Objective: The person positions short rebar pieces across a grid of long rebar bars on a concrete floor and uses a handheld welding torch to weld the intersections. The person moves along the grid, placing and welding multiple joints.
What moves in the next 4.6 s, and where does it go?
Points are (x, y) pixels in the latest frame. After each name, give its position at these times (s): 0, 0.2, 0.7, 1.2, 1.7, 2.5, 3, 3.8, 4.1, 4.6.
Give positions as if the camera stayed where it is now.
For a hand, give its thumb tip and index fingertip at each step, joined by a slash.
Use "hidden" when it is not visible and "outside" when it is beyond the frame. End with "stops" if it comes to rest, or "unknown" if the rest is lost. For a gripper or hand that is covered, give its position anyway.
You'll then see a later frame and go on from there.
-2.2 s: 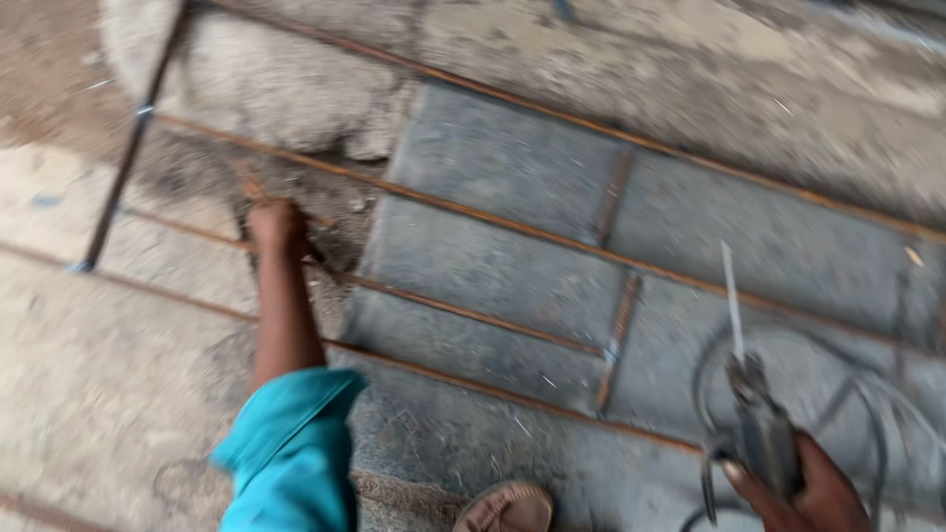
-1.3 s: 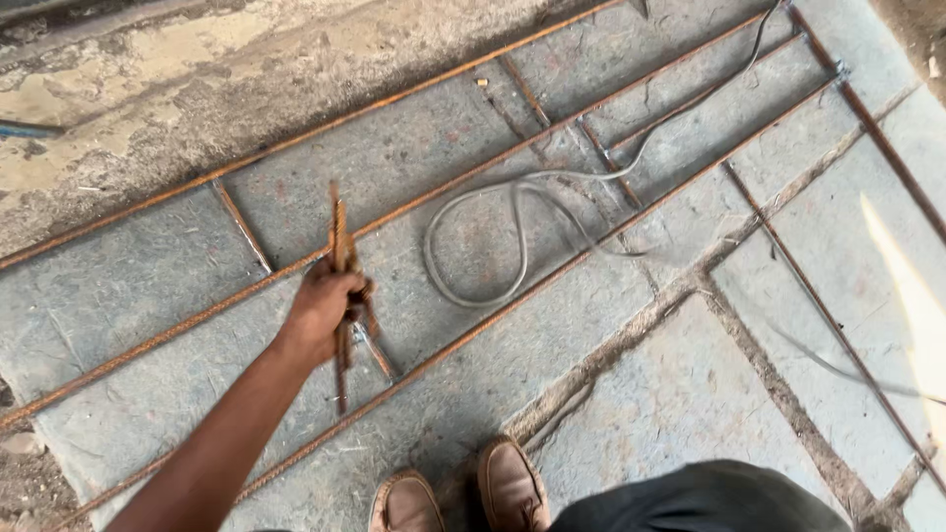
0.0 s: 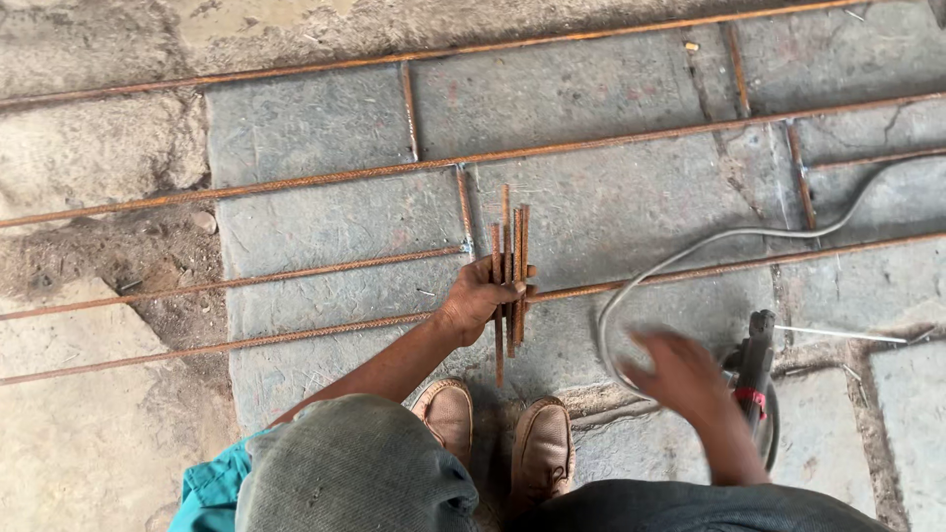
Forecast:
bundle of short rebar pieces: (510, 278) (520, 263) (529, 241) (504, 231) hidden hidden hidden hidden hidden hidden
short rusty rebar piece: hidden hidden hidden hidden (498, 246) (540, 248) (468, 240) stops
short rusty rebar piece: hidden hidden hidden hidden (522, 143) (766, 86) stops
short rusty rebar piece: hidden hidden hidden hidden hidden (577, 192) (772, 145) stops
left hand: (521, 288)/(525, 268) (530, 280)/(534, 256) (534, 252)/(543, 240) (500, 230)/(501, 222) (500, 223)/(497, 210) (548, 243)/(550, 219) (474, 233)/(469, 239) (477, 230)/(466, 227) stops
right hand: (616, 358)/(627, 327) (533, 318)/(549, 249) (532, 260)/(535, 245) (518, 241)/(519, 237) (509, 149)/(505, 147) (578, 229)/(565, 215) (605, 215)/(602, 214) (487, 318)/(486, 284) (493, 308)/(492, 293) (491, 311)/(491, 298)

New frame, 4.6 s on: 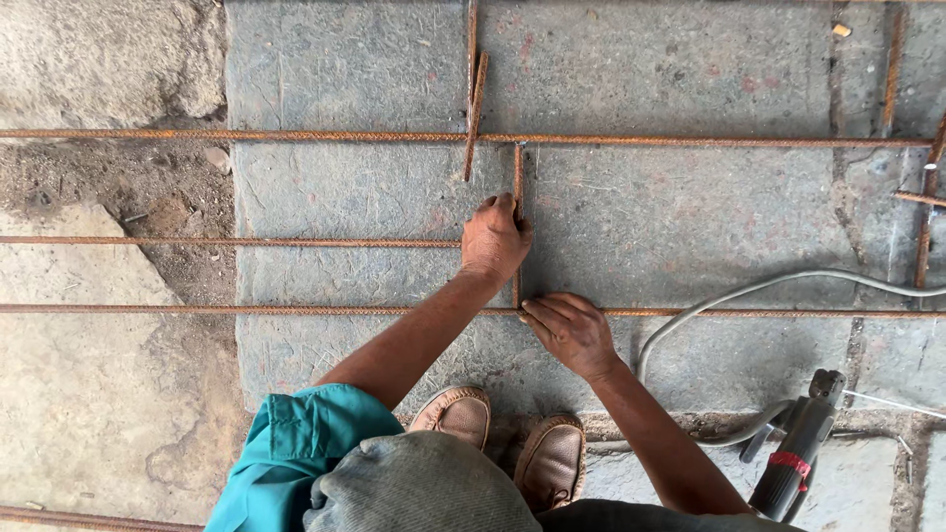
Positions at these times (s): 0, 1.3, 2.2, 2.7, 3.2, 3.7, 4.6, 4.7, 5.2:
short rusty rebar piece: (476, 115) (476, 115) (476, 115) (476, 115) (476, 115) (476, 115) (476, 115) (476, 115) (467, 95)
left hand: (522, 220)/(511, 213) (529, 222)/(512, 200) (522, 220)/(512, 201) (522, 220)/(512, 205) (532, 223)/(513, 213) (525, 212)/(515, 195) (587, 162)/(582, 149) (588, 162)/(582, 149) (460, 112)/(458, 112)

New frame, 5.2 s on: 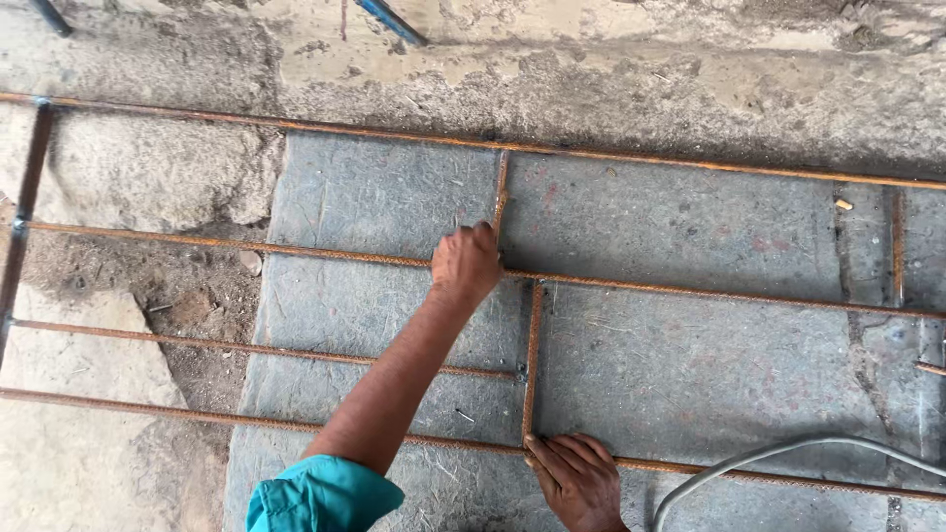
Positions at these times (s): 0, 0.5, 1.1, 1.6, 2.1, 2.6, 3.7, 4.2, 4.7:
short rusty rebar piece: (492, 233) (500, 199) stops
left hand: (484, 243)/(482, 241) (500, 207)/(494, 210) (499, 209)/(493, 214) (499, 200)/(495, 204) (498, 205)/(493, 206) (501, 205)/(495, 197) (504, 208)/(501, 202) stops
right hand: (530, 460)/(532, 436) (530, 460)/(531, 438) (530, 462)/(532, 441) (530, 461)/(532, 439) (605, 377)/(594, 340) (602, 165)/(607, 154) stops

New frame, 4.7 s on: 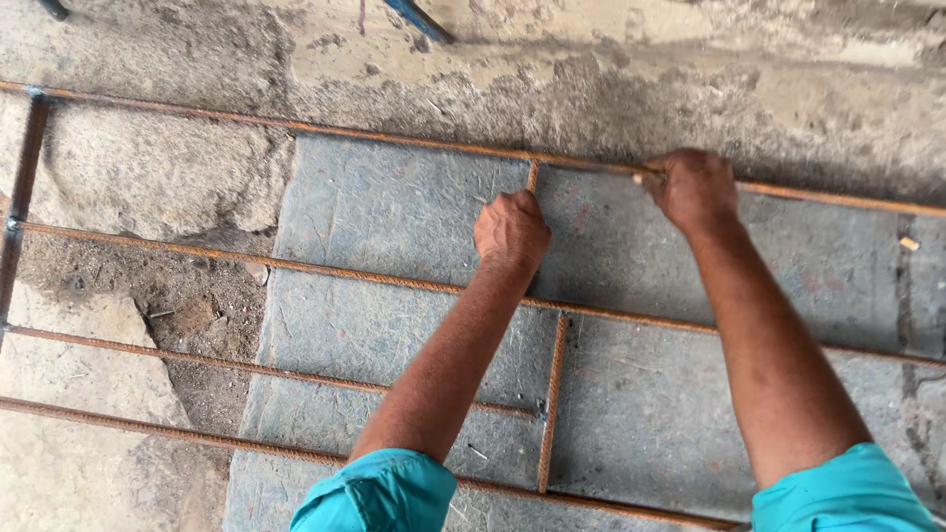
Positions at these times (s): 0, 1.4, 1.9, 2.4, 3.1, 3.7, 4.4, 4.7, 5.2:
welding electrode holder with red band: hidden hidden (845, 414) (692, 369) (691, 372) (689, 373) (684, 368) (681, 367) (731, 372)
left hand: (528, 221)/(527, 217) (542, 226)/(514, 223) (543, 226)/(516, 221) (543, 226)/(521, 216) (540, 233)/(495, 151) (544, 225)/(465, 158) (545, 226)/(468, 159) (544, 226)/(464, 161) (542, 221)/(460, 167)

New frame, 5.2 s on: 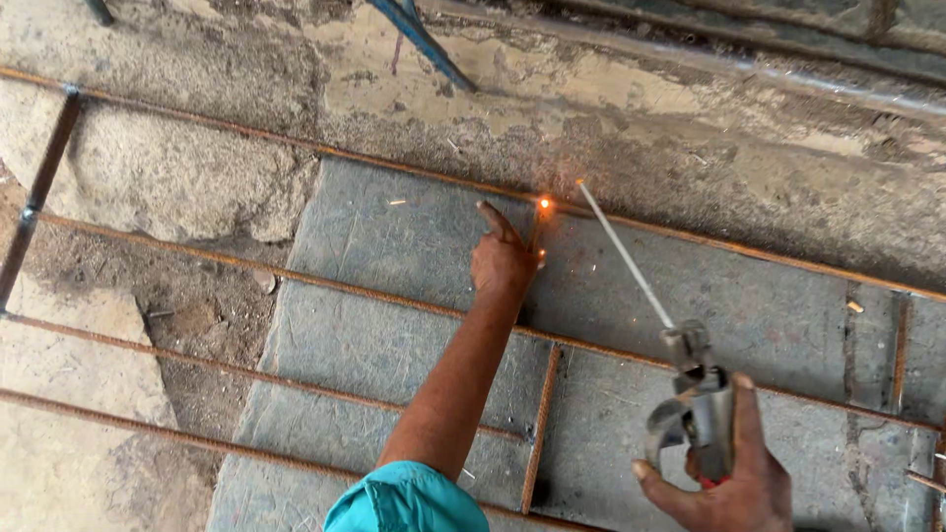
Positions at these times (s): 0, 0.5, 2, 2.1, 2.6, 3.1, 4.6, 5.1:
welding electrode holder with red band: (705, 409) (784, 486) (731, 520) (731, 521) (732, 520) (731, 518) (751, 514) (727, 483)
left hand: (542, 258)/(472, 202) (545, 267)/(486, 194) (536, 245)/(516, 236) (538, 249)/(515, 239) (535, 252)/(510, 236) (542, 267)/(506, 232) (543, 269)/(502, 230) (455, 242)/(442, 244)
right hand: (645, 465)/(746, 374) (738, 504)/(849, 436) outside/(757, 486) outside/(756, 486) outside/(759, 495) outside/(761, 491) outside/(792, 474) outside/(743, 456)

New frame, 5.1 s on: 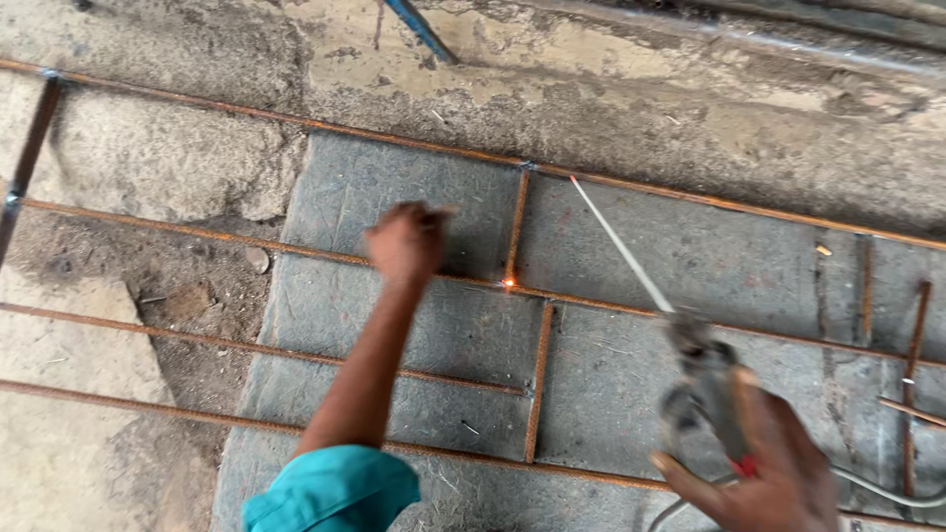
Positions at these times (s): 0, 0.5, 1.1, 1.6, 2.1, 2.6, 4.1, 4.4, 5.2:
welding electrode holder with red band: (717, 396) (604, 340) (600, 333) (602, 331) (621, 335) (847, 463) (824, 529) outside (790, 527)
left hand: (446, 208)/(434, 212) (392, 204)/(386, 230) (389, 207)/(386, 229) (391, 207)/(386, 229) (391, 206)/(385, 236) (500, 311)/(486, 305) (535, 453)/(521, 407) (544, 417)/(530, 367) (533, 416)/(525, 369)
right hand: (662, 462)/(730, 367) (577, 406)/(612, 315) (573, 400)/(610, 304) (572, 398)/(610, 301) (593, 397)/(644, 314) (739, 498)/(916, 466) outside/(869, 503) outside/(873, 507) outside/(827, 493)

